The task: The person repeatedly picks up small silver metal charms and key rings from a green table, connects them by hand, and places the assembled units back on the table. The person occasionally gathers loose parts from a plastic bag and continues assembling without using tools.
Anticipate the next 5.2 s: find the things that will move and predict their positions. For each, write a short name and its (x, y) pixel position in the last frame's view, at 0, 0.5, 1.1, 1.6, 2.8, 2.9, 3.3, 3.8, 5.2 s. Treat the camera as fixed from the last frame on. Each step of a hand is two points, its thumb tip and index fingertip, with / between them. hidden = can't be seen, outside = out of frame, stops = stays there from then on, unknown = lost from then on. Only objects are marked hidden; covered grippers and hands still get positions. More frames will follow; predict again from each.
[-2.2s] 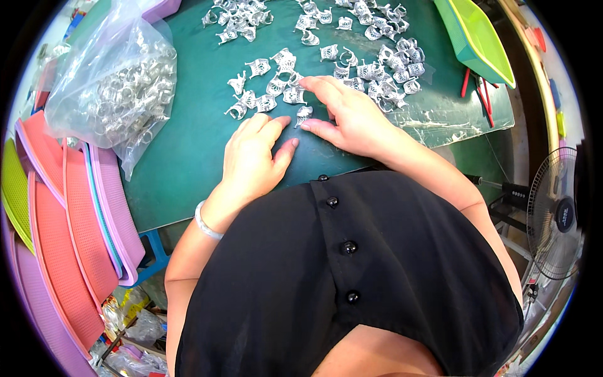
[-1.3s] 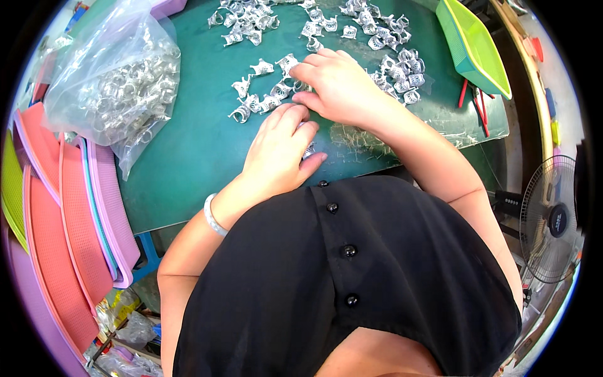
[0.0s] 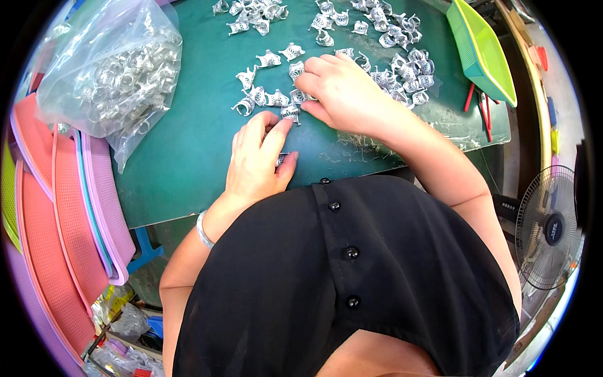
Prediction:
silver filigree ring: (291, 113) (289, 116) (283, 140) (280, 141) (281, 147) (282, 146) hidden hidden hidden
silver filigree ring: (299, 96) (305, 102) (306, 144) (312, 150) (312, 150) (312, 150) (312, 150) (312, 150) hidden
silver filigree ring: (277, 98) (277, 98) (277, 98) (272, 98) (296, 127) (295, 146) hidden hidden hidden
silver filigree ring: (258, 96) (258, 96) (258, 96) (257, 100) (288, 109) (291, 130) hidden hidden hidden
silver filigree ring: (244, 107) (244, 107) (244, 107) (244, 107) (244, 107) (244, 107) (244, 107) (272, 107) hidden
silver filigree ring: (247, 78) (247, 78) (247, 78) (247, 78) (247, 78) (247, 78) (247, 78) (247, 78) (216, 58)
left hand: (287, 155)/(289, 124) (288, 155)/(285, 112) (295, 164)/(300, 134) (295, 163)/(298, 140) (301, 165)/(283, 122) (306, 168)/(282, 117) (301, 163)/(316, 145) (303, 163)/(317, 144) (265, 149)/(269, 137)
right hand: (308, 105)/(307, 91) (314, 113)/(312, 97) (300, 99)/(290, 88) (278, 105)/(260, 92) (292, 117)/(293, 110) (293, 123)/(291, 121) (248, 94)/(242, 76) (275, 92)/(274, 89) (223, 64)/(218, 54)

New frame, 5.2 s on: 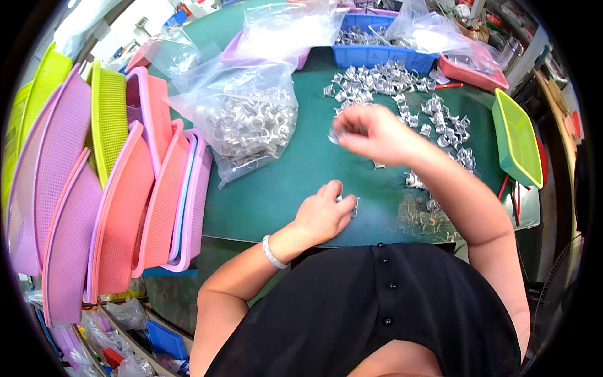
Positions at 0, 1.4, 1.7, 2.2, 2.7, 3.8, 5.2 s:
silver filigree ring: (382, 159) (382, 159) (380, 158) (374, 181) hidden hidden hidden
silver filigree ring: hidden (411, 180) (409, 179) (392, 194) (389, 196) (384, 182) (379, 175)
left hand: (345, 211)/(351, 202) (328, 93)/(333, 78) (373, 162)/(372, 150) (372, 196)/(384, 171) (381, 198)/(381, 187) (376, 177)/(379, 172) (373, 171)/(372, 169)
right hand: (340, 141)/(336, 132) (428, 160)/(422, 146) (413, 185)/(409, 163) (401, 189)/(395, 169) (399, 198)/(396, 181) (399, 187)/(397, 166) (395, 177)/(399, 149)

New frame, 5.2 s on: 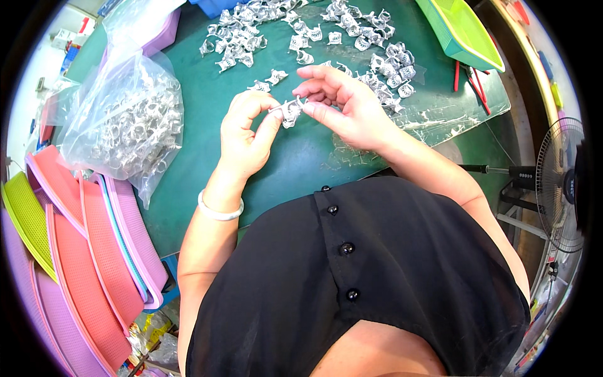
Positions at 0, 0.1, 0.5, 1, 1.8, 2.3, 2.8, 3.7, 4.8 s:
silver filigree ring: (259, 87) (259, 87) (259, 87) (259, 87) (259, 87) (253, 91) (241, 89) (280, 90) hidden
silver filigree ring: (290, 113) (292, 113) (294, 114) (281, 114) (260, 117) (249, 118) (254, 111) (264, 98) hidden
silver filigree ring: (304, 57) (304, 57) (304, 57) (304, 57) (304, 57) (304, 57) (298, 44) (295, 61) hidden
left hand: (279, 114)/(276, 112) (279, 111)/(278, 109) (284, 113)/(284, 107) (268, 99)/(282, 87) (259, 103)/(246, 81) (256, 93)/(257, 89) (263, 82)/(260, 73) (268, 67)/(283, 66) (145, 52)/(167, 29)
right hand: (307, 108)/(299, 74) (308, 108)/(300, 74) (310, 110)/(299, 75) (299, 106)/(282, 71) (297, 125)/(284, 103) (293, 120)/(286, 112) (304, 60)/(304, 45) (294, 48)/(294, 43) (313, 51)/(308, 31)

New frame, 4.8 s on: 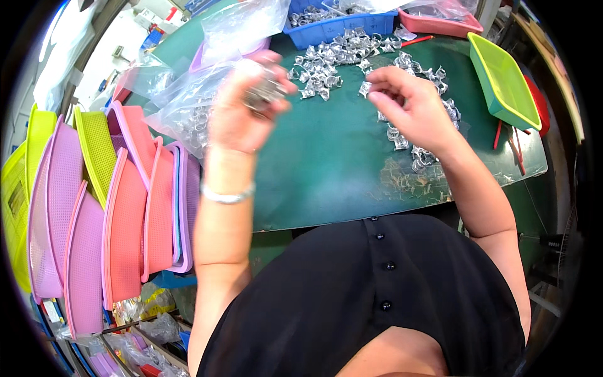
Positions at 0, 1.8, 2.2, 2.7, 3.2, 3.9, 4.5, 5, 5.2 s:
silver filigree ring: (382, 114) (382, 114) (382, 114) (382, 114) (377, 104) (369, 115) (364, 122) (301, 107) (166, 62)
silver filigree ring: (397, 119) (397, 119) (397, 119) (395, 116) (401, 101) (395, 113) (384, 113) hidden hidden
silver filigree ring: hidden (365, 152) (360, 139) (354, 121) (361, 125) (362, 136) (359, 144) hidden hidden
silver filigree ring: hidden (382, 160) (384, 160) (350, 129) hidden hidden hidden hidden hidden
left hand: (253, 69)/(269, 57) (363, 170)/(355, 133) (382, 164)/(382, 152) (365, 104)/(368, 105) (378, 110)/(384, 108) (357, 119)/(376, 107) (352, 120)/(371, 113) (287, 93)/(303, 86) (175, 48)/(172, 41)
right hand: (373, 98)/(371, 82) (417, 129)/(411, 112) (411, 116)/(401, 98) (394, 122)/(382, 95) (408, 91)/(396, 82) (404, 102)/(386, 83) (389, 101)/(375, 83) (378, 90)/(365, 73) (390, 86)/(381, 72)

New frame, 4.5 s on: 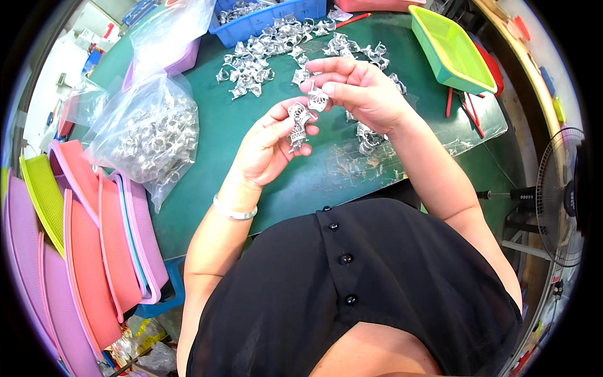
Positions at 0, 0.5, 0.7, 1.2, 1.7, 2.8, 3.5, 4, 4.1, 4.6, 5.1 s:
silver filigree ring: (299, 113) (228, 109) (91, 89) hidden hidden hidden hidden hidden hidden hidden hidden
silver filigree ring: hidden hidden hidden hidden (293, 83) (276, 118) (282, 119) (295, 132) (297, 135) (298, 129) (299, 123)
silver filigree ring: hidden hidden hidden hidden hidden (318, 121) (318, 121) (324, 129) (323, 127) (288, 100) (284, 117)
linked pair of silver rings: hidden hidden hidden hidden (306, 77) (307, 90) (327, 81) (328, 87) (327, 88) (318, 88) (295, 97)
left hand: (286, 113)/(306, 101) (211, 97)/(229, 85) (97, 72)/(96, 65) (129, 61)/(124, 55) (294, 90)/(291, 73) (282, 126)/(290, 110) (303, 121)/(300, 114) (311, 150)/(310, 131) (311, 148)/(309, 129) (286, 118)/(288, 102) (258, 95)/(297, 98)
right hand: (324, 86)/(307, 69) (311, 76)/(296, 61) (326, 70)/(315, 57) (329, 62)/(304, 48) (318, 77)/(305, 65) (316, 88)/(307, 83) (335, 81)/(329, 77) (335, 87)/(330, 84) (334, 89)/(329, 85) (324, 89)/(317, 85) (303, 96)/(296, 91)

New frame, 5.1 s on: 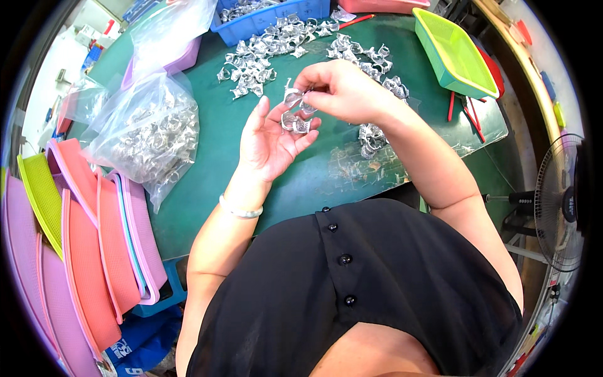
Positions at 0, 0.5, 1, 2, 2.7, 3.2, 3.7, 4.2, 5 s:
silver filigree ring: (289, 121) (203, 116) hidden hidden hidden hidden hidden hidden hidden
linked pair of silver rings: (299, 99) (210, 106) hidden hidden hidden hidden hidden hidden hidden
silver filigree ring: hidden (335, 80) (335, 80) (301, 115) (267, 134) (261, 128) (264, 136) (262, 134) (238, 122)
linked pair of silver rings: hidden hidden hidden hidden (264, 77) (276, 103) (274, 114) (269, 117) (232, 116)
left hand: (261, 96)/(300, 100) (184, 96)/(200, 84) (129, 115)/(128, 110) (275, 92)/(318, 100) (269, 116)/(279, 110) (260, 105)/(267, 98) (262, 110)/(274, 106) (241, 103)/(271, 99) (214, 103)/(238, 97)
right hand: (307, 98)/(299, 93) (337, 42)/(327, 36) (363, 75)/(355, 67) (318, 122)/(305, 114) (269, 78)/(263, 70) (273, 96)/(274, 99) (277, 100)/(274, 104) (287, 106)/(276, 108) (265, 94)/(265, 81)

